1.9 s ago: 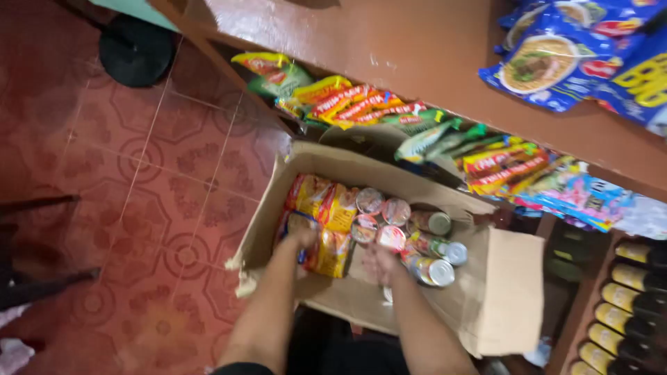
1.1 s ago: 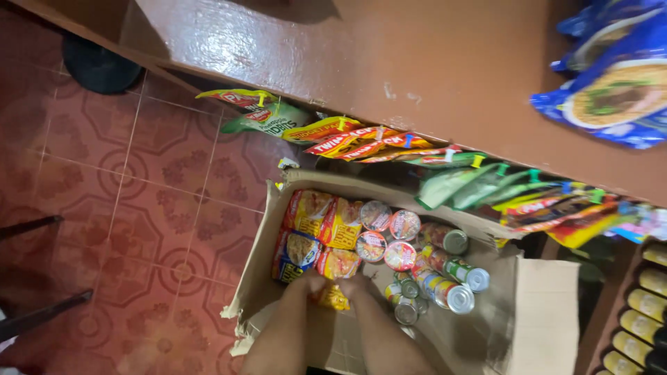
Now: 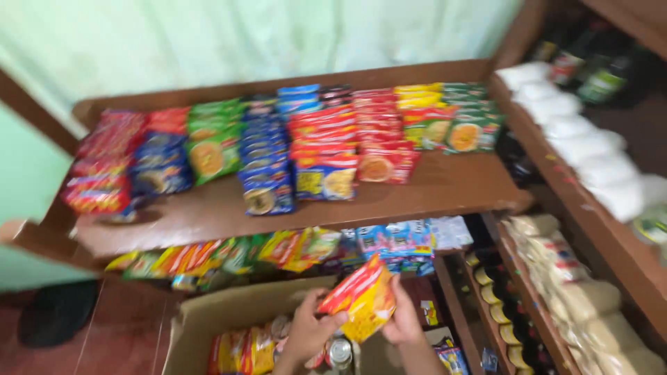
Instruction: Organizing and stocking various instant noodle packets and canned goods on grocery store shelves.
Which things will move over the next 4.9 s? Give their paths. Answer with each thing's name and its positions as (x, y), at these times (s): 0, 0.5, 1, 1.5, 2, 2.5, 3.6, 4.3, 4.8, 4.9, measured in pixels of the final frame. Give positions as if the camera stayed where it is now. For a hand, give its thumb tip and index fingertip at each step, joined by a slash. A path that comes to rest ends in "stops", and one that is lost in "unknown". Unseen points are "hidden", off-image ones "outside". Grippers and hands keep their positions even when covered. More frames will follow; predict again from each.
yellow Xtra Big noodle packet: (361, 300) (419, 260) (424, 259) (446, 223) (453, 134) (459, 154) (425, 138) (422, 136) (432, 152) (432, 152)
left hand: (343, 314)/(328, 294) (392, 247)/(391, 247) (389, 248)/(387, 251) (412, 205)/(406, 211) (456, 198)/(447, 172) (463, 223)/(448, 177) (459, 212)/(443, 168) (463, 211)/(444, 170) (441, 249)/(447, 217) (437, 308)/(435, 273)
right hand: (394, 279)/(373, 272) (452, 255)/(438, 248) (479, 243)/(462, 233) (496, 208)/(486, 213) (479, 140)/(481, 145) (494, 157)/(491, 155) (427, 165)/(428, 151) (425, 164)/(422, 155) (441, 232)/(442, 211) (426, 274)/(421, 264)

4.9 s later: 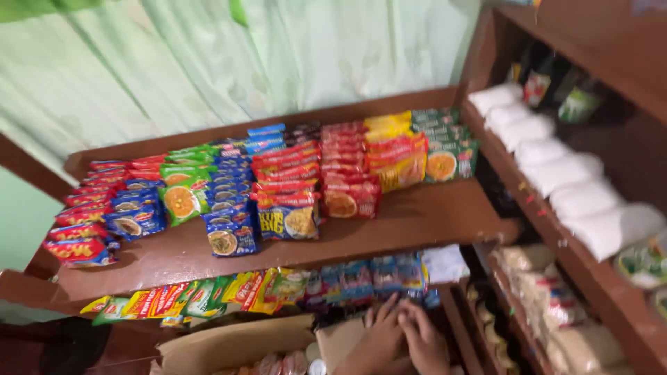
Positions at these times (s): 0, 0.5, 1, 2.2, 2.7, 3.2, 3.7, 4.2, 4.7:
green Xtra Big noodle packet: hidden outside outside (243, 363) (233, 346) (301, 294) (424, 253) (455, 180) (457, 159)
left hand: (415, 356)/(413, 315) outside outside outside (203, 348)/(209, 344) (271, 287)/(273, 291) (385, 239)/(383, 243) (441, 204)/(426, 192) (438, 178)/(428, 180)
right hand: (403, 316)/(401, 304) outside outside outside/(260, 364) (290, 341)/(286, 338) (366, 300)/(357, 299) (461, 247)/(460, 249) (483, 176)/(480, 175) (481, 171)/(485, 165)

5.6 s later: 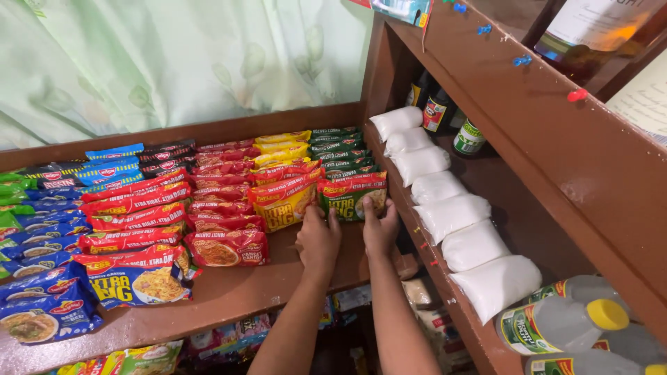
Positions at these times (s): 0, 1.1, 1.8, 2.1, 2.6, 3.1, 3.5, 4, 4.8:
green Xtra Big noodle packet: (353, 197) (346, 172) stops
left hand: (332, 211)/(320, 215) outside/(297, 336) outside outside outside outside outside outside outside
right hand: (367, 197)/(375, 195) outside outside outside outside outside outside outside outside

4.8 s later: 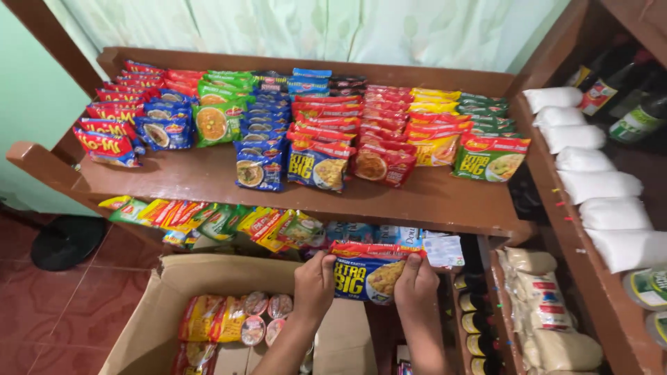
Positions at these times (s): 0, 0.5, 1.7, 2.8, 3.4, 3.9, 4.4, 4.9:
blue Xtra Big noodle packet: (373, 274) (455, 236) (507, 173) (506, 172) (488, 173) stops
dark red Xtra Big noodle packet: (195, 359) (195, 359) (195, 359) (195, 359) (195, 359) (195, 359) (195, 359) (226, 331)
left hand: (331, 255)/(327, 268) (408, 214)/(404, 224) (472, 201)/(470, 178) (475, 208)/(479, 182) (386, 293)/(379, 285) (284, 315)/(296, 307) (239, 315)/(246, 326) (222, 327)/(222, 327)
right hand: (415, 253)/(408, 254) (491, 230)/(486, 230) (507, 182)/(532, 182) (509, 179)/(516, 189) (429, 277)/(419, 275) (291, 312)/(280, 303) (258, 327)/(262, 337) (249, 337)/(251, 336)

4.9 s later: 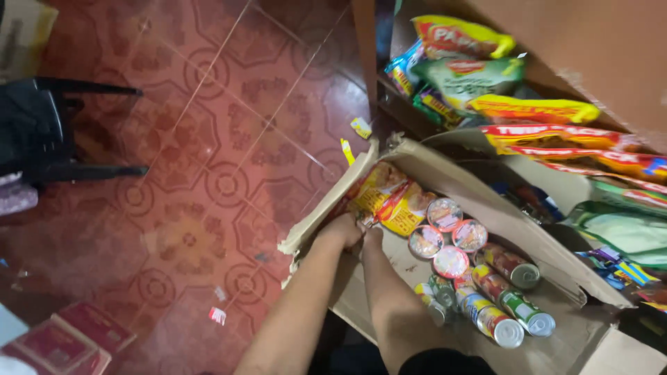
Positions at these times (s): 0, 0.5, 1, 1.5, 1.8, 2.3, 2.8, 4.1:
dark red Xtra Big noodle packet: (354, 220) (365, 246) (447, 252) (544, 336) outside outside outside outside
left hand: (361, 226)/(356, 219) (359, 223)/(357, 216) (417, 235)/(417, 231) (515, 294)/(512, 288) (549, 327)/(544, 318) (614, 374)/outside (582, 344)/(594, 349) (625, 322)/(622, 329)
right hand: (360, 218)/(362, 219) (370, 241)/(368, 236) (453, 267)/(444, 239) (572, 338)/(560, 315) outside outside outside outside

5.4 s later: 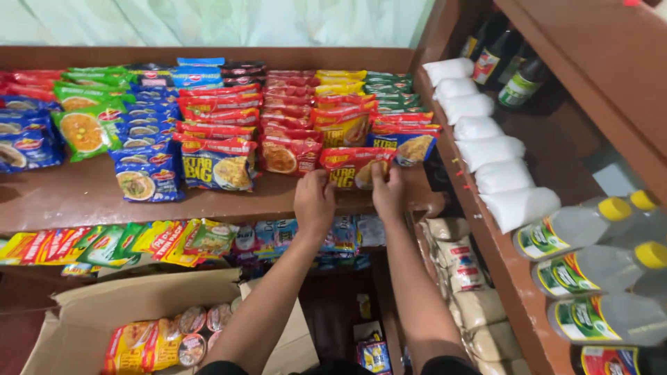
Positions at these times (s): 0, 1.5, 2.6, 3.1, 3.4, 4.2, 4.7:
dark red Xtra Big noodle packet: (355, 169) (352, 141) (345, 124) (344, 133) (344, 133) hidden hidden
left hand: (335, 185)/(326, 175) (328, 189)/(323, 172) (371, 170)/(357, 139) (361, 198)/(364, 176) (312, 259)/(307, 235) (165, 339)/(168, 351) (156, 349)/(163, 366)
right hand: (377, 166)/(378, 167) (363, 153)/(376, 145) (384, 153)/(407, 133) (377, 181)/(387, 166) (314, 260)/(300, 237) (198, 338)/(198, 341) (184, 346)/(193, 360)

